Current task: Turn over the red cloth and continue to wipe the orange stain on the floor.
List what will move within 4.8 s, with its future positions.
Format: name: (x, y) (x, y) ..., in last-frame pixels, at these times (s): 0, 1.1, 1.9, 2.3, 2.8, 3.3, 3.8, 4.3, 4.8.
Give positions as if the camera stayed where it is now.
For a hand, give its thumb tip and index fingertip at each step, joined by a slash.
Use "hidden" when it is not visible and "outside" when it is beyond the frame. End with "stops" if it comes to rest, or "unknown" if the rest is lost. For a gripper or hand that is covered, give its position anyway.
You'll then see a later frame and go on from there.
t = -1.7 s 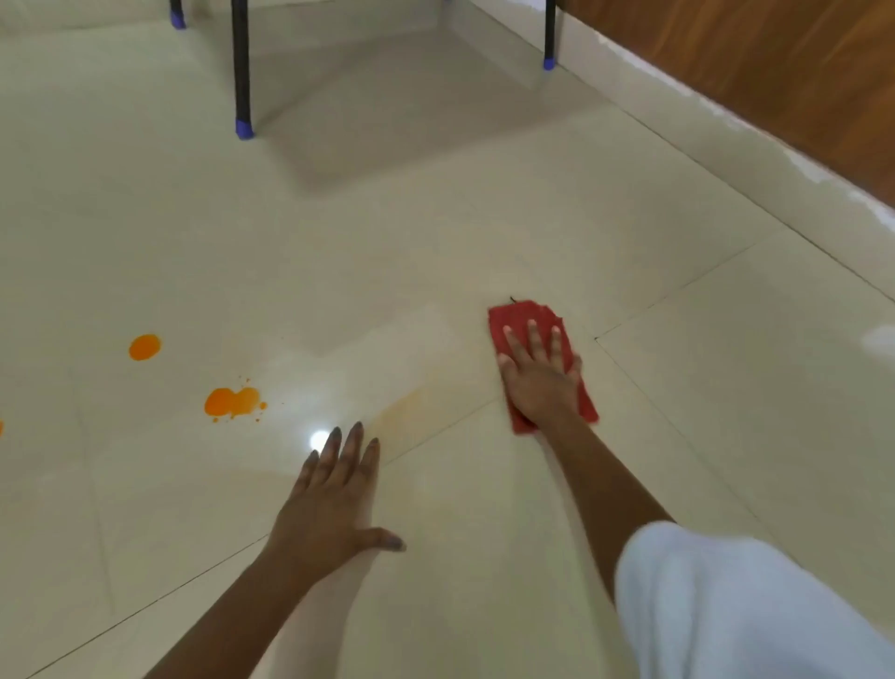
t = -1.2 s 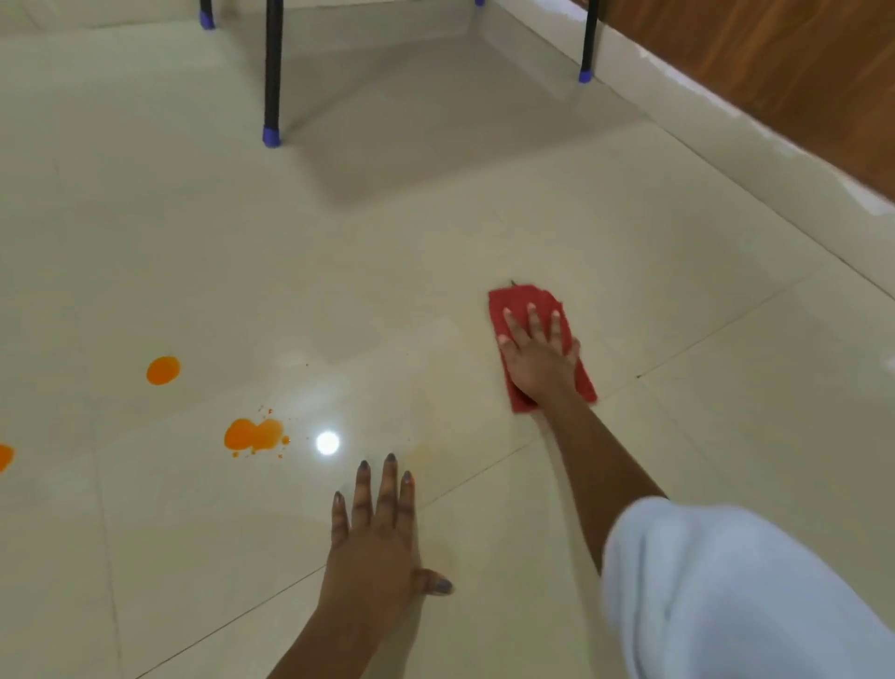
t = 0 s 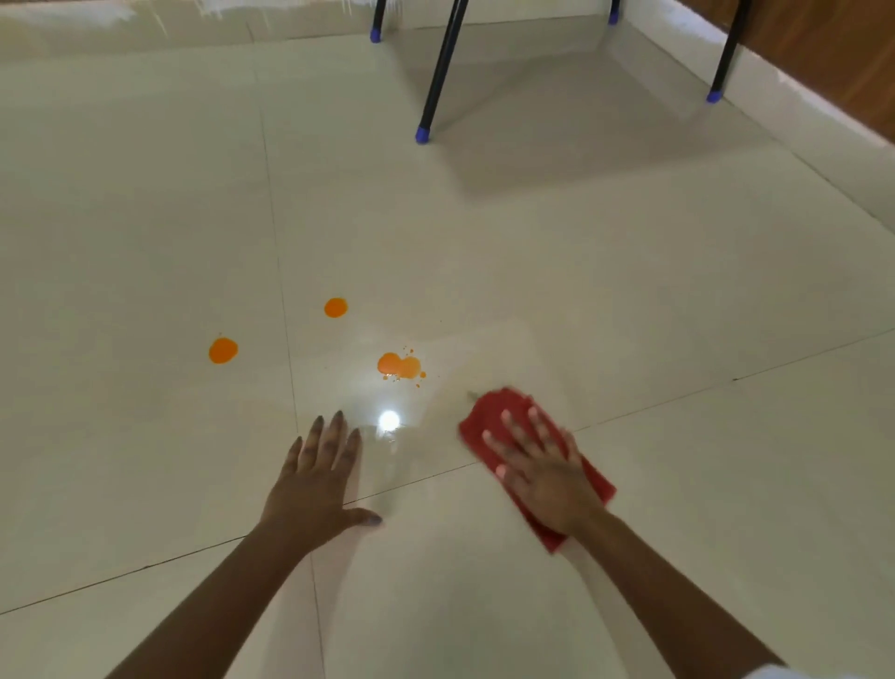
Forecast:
red cloth: (534, 466) (446, 411) (376, 456) (315, 452) (312, 444) (237, 421) (220, 425) (160, 353) (135, 358)
left hand: (391, 523)/(352, 423) (307, 468)/(313, 375) (274, 466)/(260, 397) (237, 465)/(219, 411) (169, 452)/(135, 402) (122, 453)/(89, 408) (96, 455)/(75, 408) (82, 445)/(39, 408) (82, 444)/(38, 406)
right hand: (501, 465)/(489, 424) (407, 375)/(423, 349) (329, 454)/(315, 418) (264, 452)/(248, 419) (262, 445)/(249, 416) (182, 430)/(164, 410) (164, 440)/(145, 424) (98, 355)/(81, 335) (69, 365)/(50, 347)

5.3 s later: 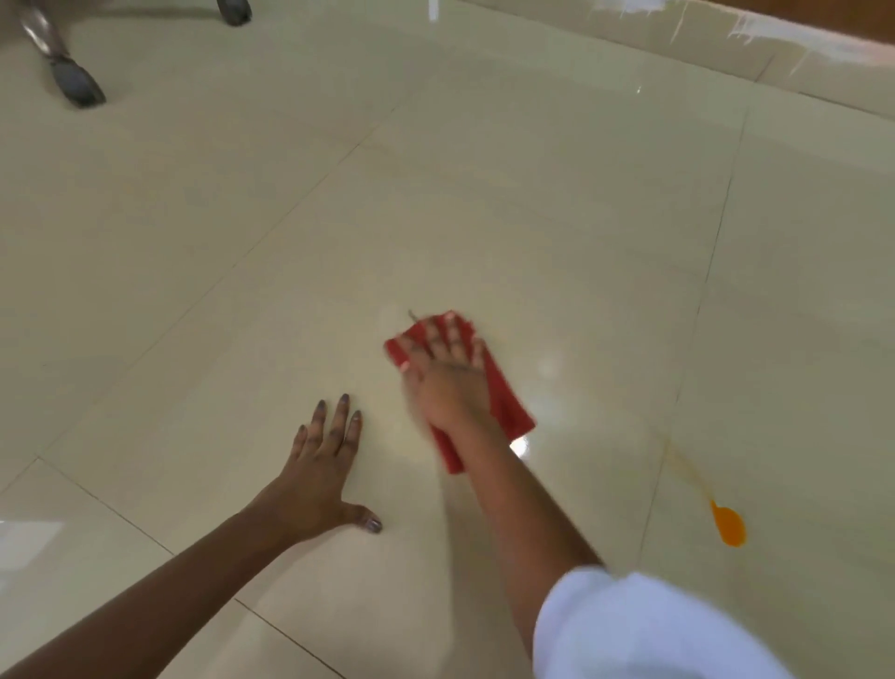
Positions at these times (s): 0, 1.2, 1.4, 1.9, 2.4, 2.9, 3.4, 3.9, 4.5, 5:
red cloth: (459, 389) (773, 670) (747, 507) (752, 521) (765, 568) (876, 546) (866, 548) outside outside outside
left hand: (389, 528)/(349, 406) (589, 556)/(566, 422) (586, 554)/(565, 421) (597, 561)/(567, 423) (643, 599)/(604, 444) (723, 590)/(672, 449) (727, 589)/(670, 444) outside/(854, 549) outside/(852, 538) outside/(860, 551)
right hand: (410, 361)/(403, 328) (717, 590)/(732, 540) (712, 442)/(737, 412) (711, 462)/(725, 425) (720, 506)/(730, 462) (835, 481)/(849, 447) (821, 480)/(830, 442) outside outside outside

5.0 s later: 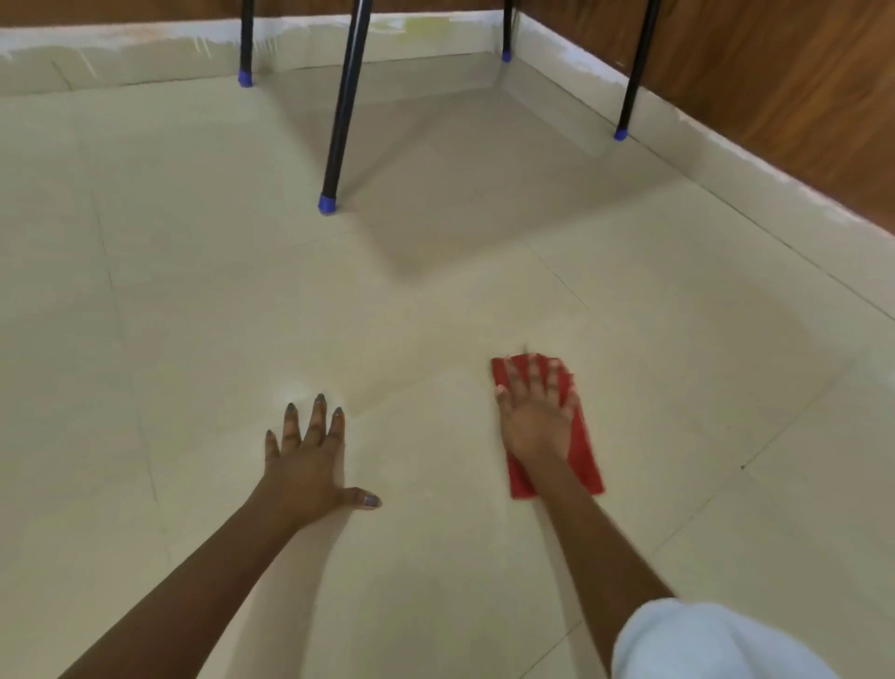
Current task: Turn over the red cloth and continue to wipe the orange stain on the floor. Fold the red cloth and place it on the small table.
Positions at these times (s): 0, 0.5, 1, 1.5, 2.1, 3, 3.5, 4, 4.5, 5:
red cloth: (545, 426) (236, 607) (234, 521) (177, 480) (292, 413) outside outside hidden hidden hidden
left hand: (386, 496)/(341, 403) outside outside outside outside outside outside unknown
right hand: (501, 386)/(506, 355) (151, 619)/(131, 570) (165, 511)/(166, 463) (114, 469)/(122, 421) (243, 399)/(253, 360) outside outside outside unknown

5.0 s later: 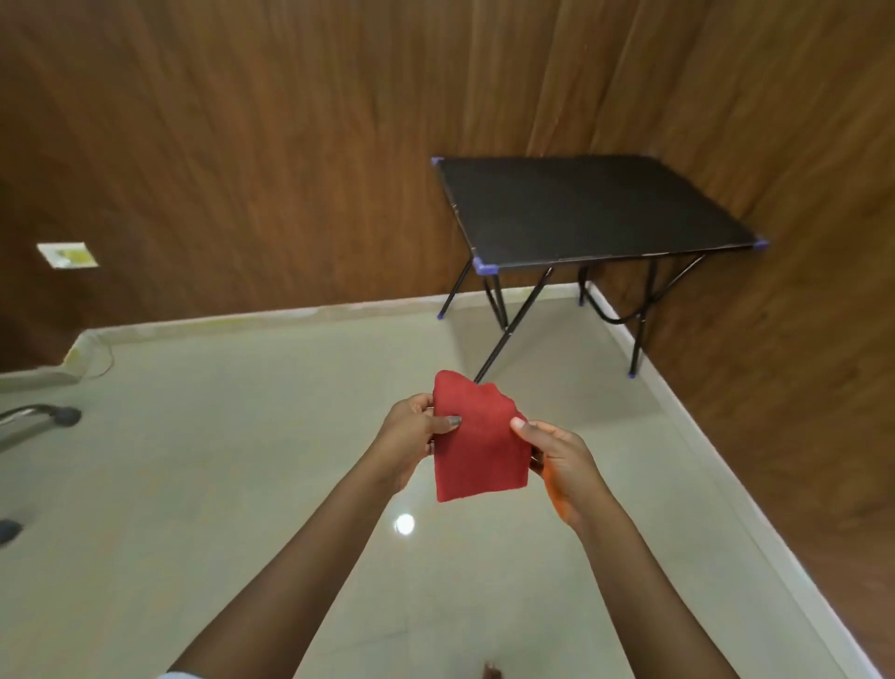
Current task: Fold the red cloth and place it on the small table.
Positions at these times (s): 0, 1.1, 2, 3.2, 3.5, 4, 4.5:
red cloth: (480, 438) (635, 297) (632, 178) (563, 145) (547, 145) (529, 139) (540, 112)
left hand: (459, 423)/(460, 405) (595, 296)/(603, 287) (626, 150)/(635, 151) (533, 130)/(534, 125) (520, 123)/(521, 120) (496, 120)/(483, 106) (511, 92)/(507, 92)
right hand: (511, 423)/(506, 435) (687, 256)/(682, 251) (668, 167)/(651, 194) (603, 125)/(599, 129) (591, 126)/(582, 132) (566, 127)/(572, 115) (581, 88)/(578, 96)

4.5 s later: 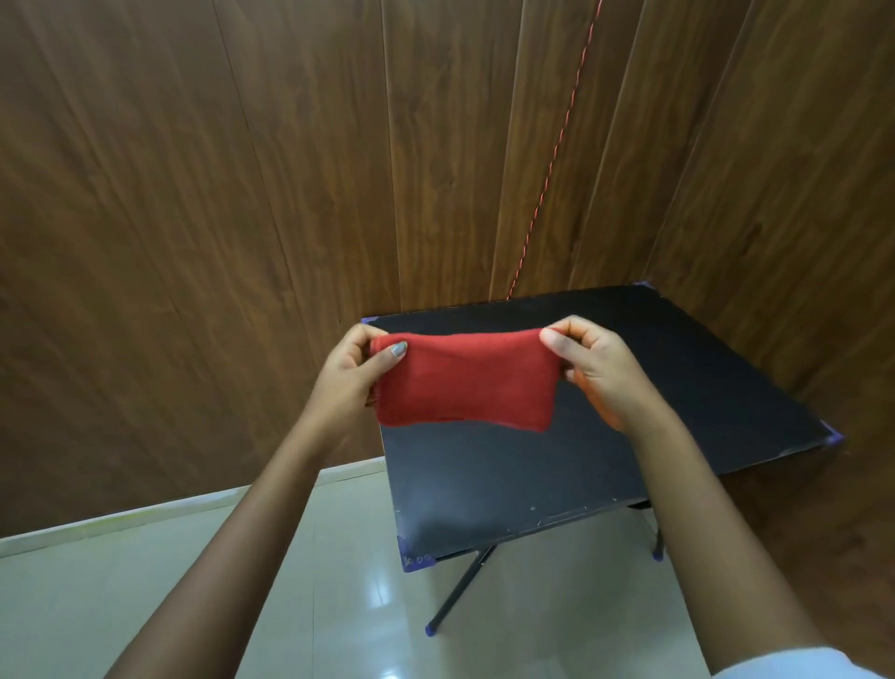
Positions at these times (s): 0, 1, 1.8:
red cloth: (466, 378) (470, 437) (452, 491)
left hand: (407, 345)/(398, 350) (455, 415)/(459, 409) (440, 506)/(429, 477)
right hand: (538, 330)/(534, 342) (497, 428)/(491, 428) (480, 500)/(467, 491)

